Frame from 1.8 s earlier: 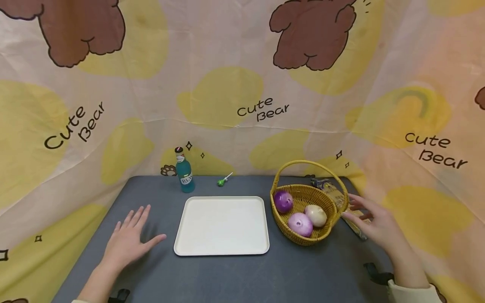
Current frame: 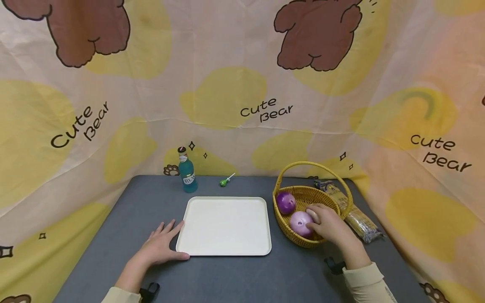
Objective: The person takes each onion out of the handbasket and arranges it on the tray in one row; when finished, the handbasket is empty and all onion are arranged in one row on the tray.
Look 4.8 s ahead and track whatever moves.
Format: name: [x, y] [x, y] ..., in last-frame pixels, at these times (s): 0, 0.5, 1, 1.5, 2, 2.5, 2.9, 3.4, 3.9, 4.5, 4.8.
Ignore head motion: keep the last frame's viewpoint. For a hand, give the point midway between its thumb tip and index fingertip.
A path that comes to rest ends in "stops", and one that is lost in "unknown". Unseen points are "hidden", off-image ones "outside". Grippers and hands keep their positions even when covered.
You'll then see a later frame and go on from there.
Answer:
light purple onion: [301, 223] [296, 221] [296, 220] [298, 210] [293, 206] [279, 206] [272, 204] [260, 202] [252, 203] [244, 204] [240, 205]
right hand: [304, 216] [293, 222] [292, 220] [295, 211] [290, 206] [276, 206] [268, 203] [257, 202] [248, 203] [240, 204] [236, 204]

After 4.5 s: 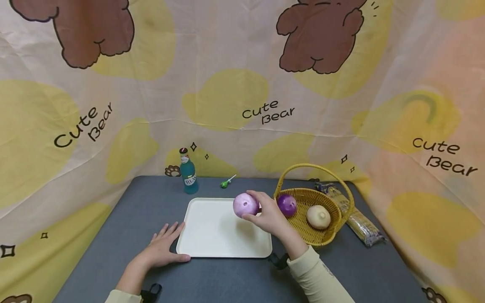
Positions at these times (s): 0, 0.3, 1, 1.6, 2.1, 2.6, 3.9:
light purple onion: [246, 205] [242, 206] [232, 207] [223, 208] [215, 209] [207, 211] [197, 220]
right hand: [241, 205] [237, 206] [227, 206] [218, 207] [210, 208] [202, 209] [191, 219]

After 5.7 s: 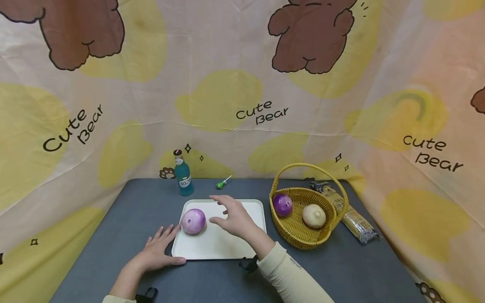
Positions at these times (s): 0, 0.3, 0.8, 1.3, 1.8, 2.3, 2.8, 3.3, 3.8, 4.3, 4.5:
right hand: [206, 209] [213, 206] [224, 204] [235, 203] [243, 202] [253, 200] [264, 196] [275, 191] [280, 193] [279, 200] [279, 201]

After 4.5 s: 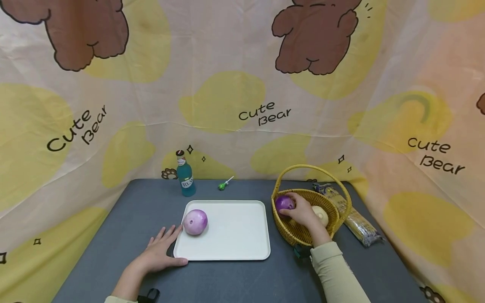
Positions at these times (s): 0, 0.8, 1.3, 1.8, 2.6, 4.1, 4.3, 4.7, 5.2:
dark purple onion: [285, 205] [287, 200] [285, 199] [276, 198] [258, 204] [235, 211] [232, 213] [228, 216] [225, 219]
right hand: [281, 203] [283, 197] [279, 195] [270, 196] [251, 202] [228, 209] [226, 211] [222, 214] [219, 218]

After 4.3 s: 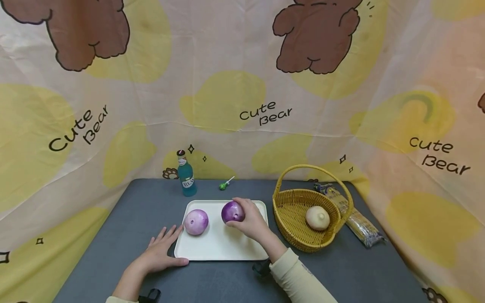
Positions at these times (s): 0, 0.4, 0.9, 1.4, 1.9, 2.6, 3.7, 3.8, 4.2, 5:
dark purple onion: [233, 213] [228, 216] [226, 219] stops
right hand: [226, 212] [223, 214] [220, 218] [220, 218] [223, 213] [238, 205] [271, 199] [273, 199] [283, 199] [302, 202]

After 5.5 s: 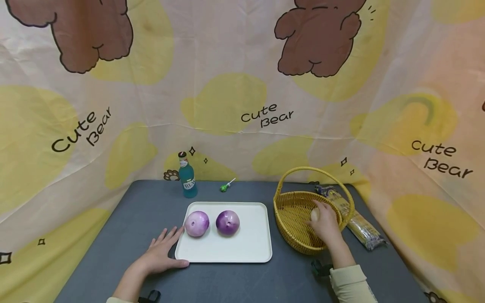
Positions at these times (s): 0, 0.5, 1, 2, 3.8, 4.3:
white onion: [318, 217] [316, 216] [310, 211] [286, 205] [253, 222] hidden
right hand: [308, 211] [311, 212] [304, 208] [278, 203] [246, 217] unknown

